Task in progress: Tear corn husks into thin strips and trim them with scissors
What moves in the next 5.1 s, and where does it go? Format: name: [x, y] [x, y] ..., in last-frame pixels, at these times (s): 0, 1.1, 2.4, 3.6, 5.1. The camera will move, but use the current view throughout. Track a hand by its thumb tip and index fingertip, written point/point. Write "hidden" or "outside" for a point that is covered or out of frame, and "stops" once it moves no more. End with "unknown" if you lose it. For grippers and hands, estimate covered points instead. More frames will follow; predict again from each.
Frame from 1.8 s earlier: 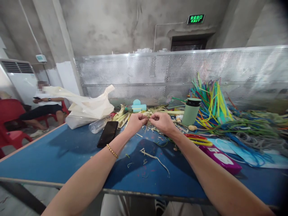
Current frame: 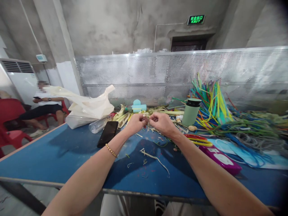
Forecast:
left hand: [146, 123]/[147, 125] [146, 123]/[146, 124] [149, 116]/[147, 119] [149, 119]/[146, 121] [146, 122]/[144, 124]

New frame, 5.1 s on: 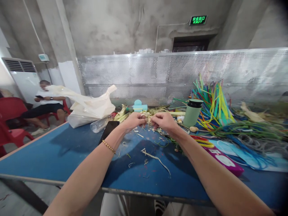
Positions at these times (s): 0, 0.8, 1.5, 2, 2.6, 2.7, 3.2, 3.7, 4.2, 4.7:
right hand: [151, 118]/[153, 123] [149, 122]/[151, 125] [151, 121]/[150, 123] [151, 123]/[151, 124] [151, 120]/[153, 124] [152, 118]/[152, 121] [150, 120]/[150, 122] [159, 110]/[159, 112] [152, 120]/[151, 122] [152, 118]/[151, 120]

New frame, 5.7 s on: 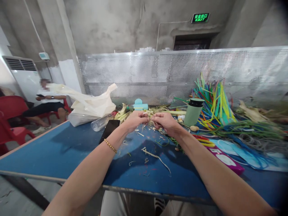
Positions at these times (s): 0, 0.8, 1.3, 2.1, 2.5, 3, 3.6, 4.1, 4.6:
left hand: [150, 121]/[146, 122] [152, 121]/[148, 121] [151, 118]/[145, 120] [151, 116]/[147, 121] [152, 119]/[150, 120] [148, 114]/[144, 118] [149, 116]/[145, 120] [150, 121]/[147, 120] [148, 123]/[147, 120]
right hand: [152, 120]/[153, 122] [153, 120]/[155, 122] [159, 114]/[154, 115] [152, 118]/[153, 120] [152, 119]/[153, 121] [157, 117]/[156, 121] [146, 121]/[149, 126] [149, 121]/[150, 124] [149, 123]/[150, 126]

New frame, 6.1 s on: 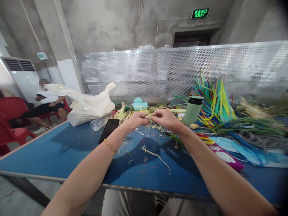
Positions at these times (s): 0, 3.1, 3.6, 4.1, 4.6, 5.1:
small corn husk strip bundle: [149, 116] [134, 109] [135, 110] [134, 105] [138, 106] [137, 106]
scissors with yellow and red handles: [202, 138] [184, 133] [188, 116] [170, 130] [166, 131] [165, 131]
left hand: [150, 123]/[146, 123] [139, 110]/[136, 111] [141, 112]/[138, 112] [139, 108]/[135, 109] [144, 110]/[140, 112] [143, 109]/[139, 111]
right hand: [151, 118]/[154, 122] [189, 135]/[179, 128] [185, 123]/[180, 109] [165, 135]/[163, 129] [160, 136]/[159, 130] [159, 136]/[158, 131]

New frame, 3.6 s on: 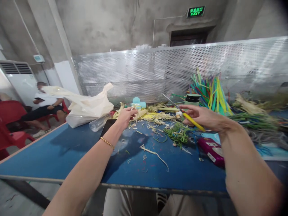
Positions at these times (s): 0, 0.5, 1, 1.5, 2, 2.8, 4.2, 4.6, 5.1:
small corn husk strip bundle: [133, 109] [131, 105] [135, 106] [135, 106] [134, 106] [131, 104] [126, 101] stops
scissors with yellow and red handles: [184, 114] [166, 128] [163, 129] [161, 129] [163, 130] [164, 129] [161, 124] [159, 122] [161, 121]
left hand: [139, 111]/[136, 112] [136, 108]/[133, 109] [141, 109]/[138, 111] [141, 109]/[137, 110] [140, 108]/[136, 110] [136, 107]/[133, 108] [132, 103]/[129, 103] [135, 104]/[132, 104] [134, 103]/[131, 104]
right hand: [182, 121]/[177, 108] [163, 133]/[161, 127] [157, 134]/[157, 128] [157, 134]/[156, 130] [158, 134]/[157, 127] [159, 132]/[160, 127] [154, 127]/[157, 124] [152, 122]/[157, 127] [152, 120]/[160, 126]

